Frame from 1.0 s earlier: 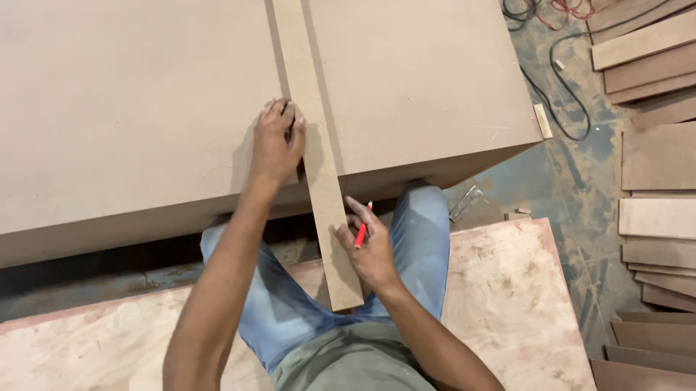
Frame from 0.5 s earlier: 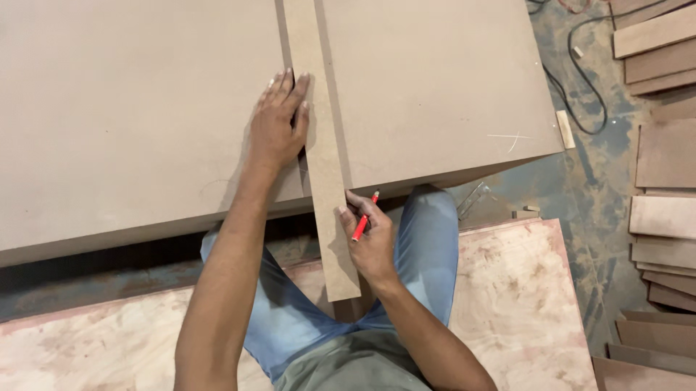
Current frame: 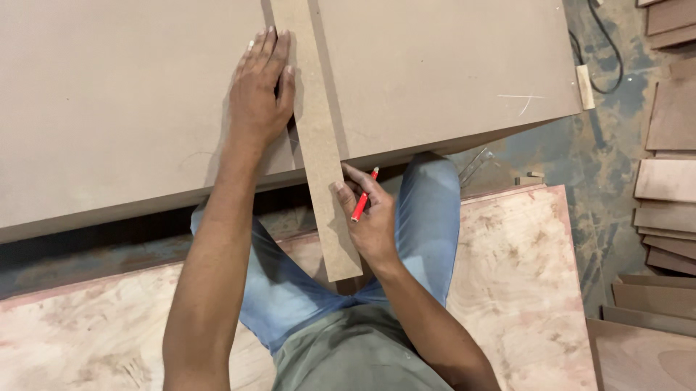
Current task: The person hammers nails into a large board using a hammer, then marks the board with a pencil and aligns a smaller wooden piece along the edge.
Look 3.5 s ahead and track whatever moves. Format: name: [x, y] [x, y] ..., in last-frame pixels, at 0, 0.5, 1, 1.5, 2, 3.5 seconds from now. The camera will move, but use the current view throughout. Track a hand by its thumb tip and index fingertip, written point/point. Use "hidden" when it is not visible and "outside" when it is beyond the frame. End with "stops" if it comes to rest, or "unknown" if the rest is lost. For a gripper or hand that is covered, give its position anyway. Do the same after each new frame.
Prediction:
red pencil: [364, 197] [368, 192] [367, 191] [368, 190] [366, 190] [373, 159]
left hand: [289, 68]/[286, 31] [294, 68]/[289, 31] [311, 49]/[290, 8] [329, 52]/outside [329, 51]/outside [308, 30]/outside
right hand: [336, 186]/[341, 166] [339, 183]/[344, 164] [340, 182]/[345, 164] [340, 182]/[346, 163] [340, 183]/[346, 166] [361, 159]/[353, 150]

